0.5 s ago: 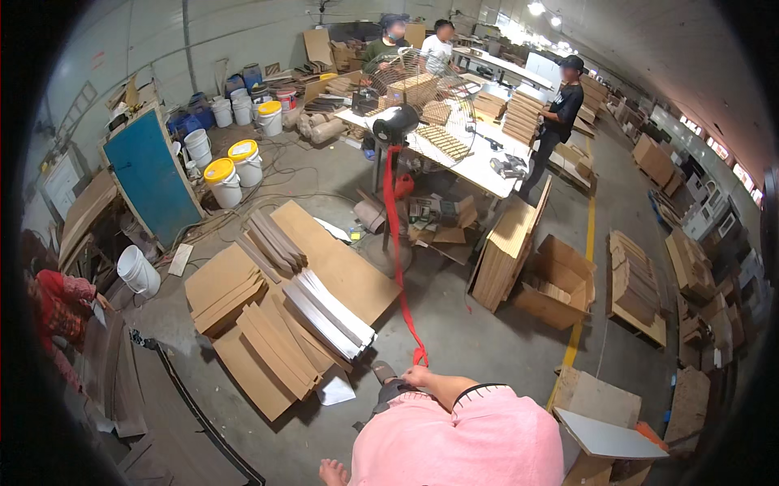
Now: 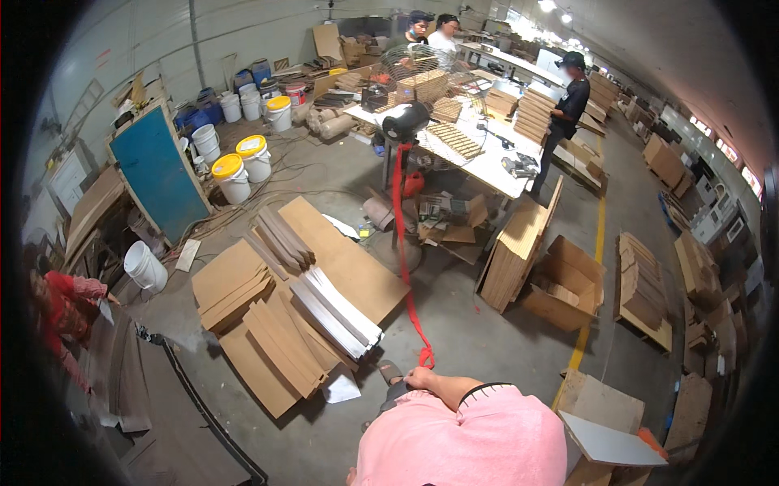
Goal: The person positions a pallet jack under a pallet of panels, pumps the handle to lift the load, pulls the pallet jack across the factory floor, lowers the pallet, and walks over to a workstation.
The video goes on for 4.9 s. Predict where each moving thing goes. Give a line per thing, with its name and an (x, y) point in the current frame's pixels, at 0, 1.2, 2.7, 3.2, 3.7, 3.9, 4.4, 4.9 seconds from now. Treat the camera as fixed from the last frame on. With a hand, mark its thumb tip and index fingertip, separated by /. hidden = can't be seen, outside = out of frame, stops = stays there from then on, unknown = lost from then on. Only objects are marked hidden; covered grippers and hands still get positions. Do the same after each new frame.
left hand: (348, 461)/(353, 463) (204, 318)/(201, 313) (433, 320)/(425, 314) (321, 355)/(320, 342) (390, 472)/(397, 472) (377, 450)/(382, 450) (366, 430)/(366, 430) (370, 438)/(370, 438)
right hand: (403, 381)/(406, 379) (402, 362)/(405, 364) (414, 360)/(416, 365) (406, 359)/(407, 364) (414, 349)/(416, 354) (408, 345)/(411, 350) (413, 341)/(413, 346) (416, 350)/(419, 353)

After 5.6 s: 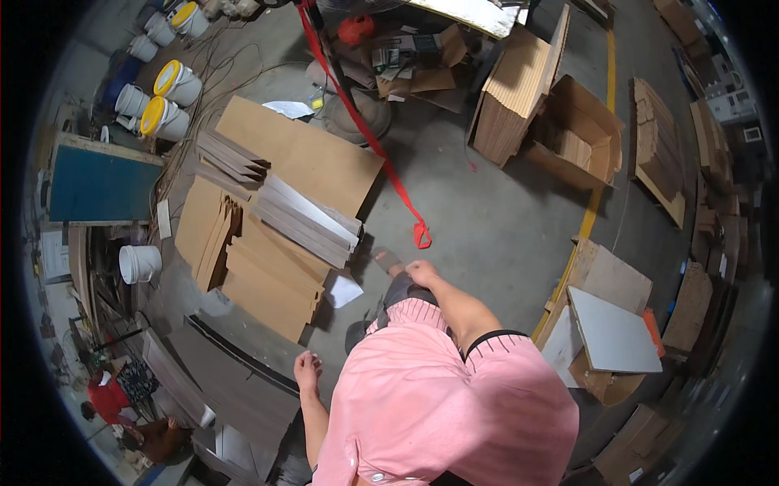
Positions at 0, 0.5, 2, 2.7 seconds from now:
left hand: (310, 354)/(312, 352) (320, 350)/(322, 352) (338, 327)/(341, 330) (342, 335)/(344, 335)
right hand: (406, 270)/(405, 272) (407, 283)/(408, 282) (441, 295)/(438, 294) (439, 297)/(440, 297)

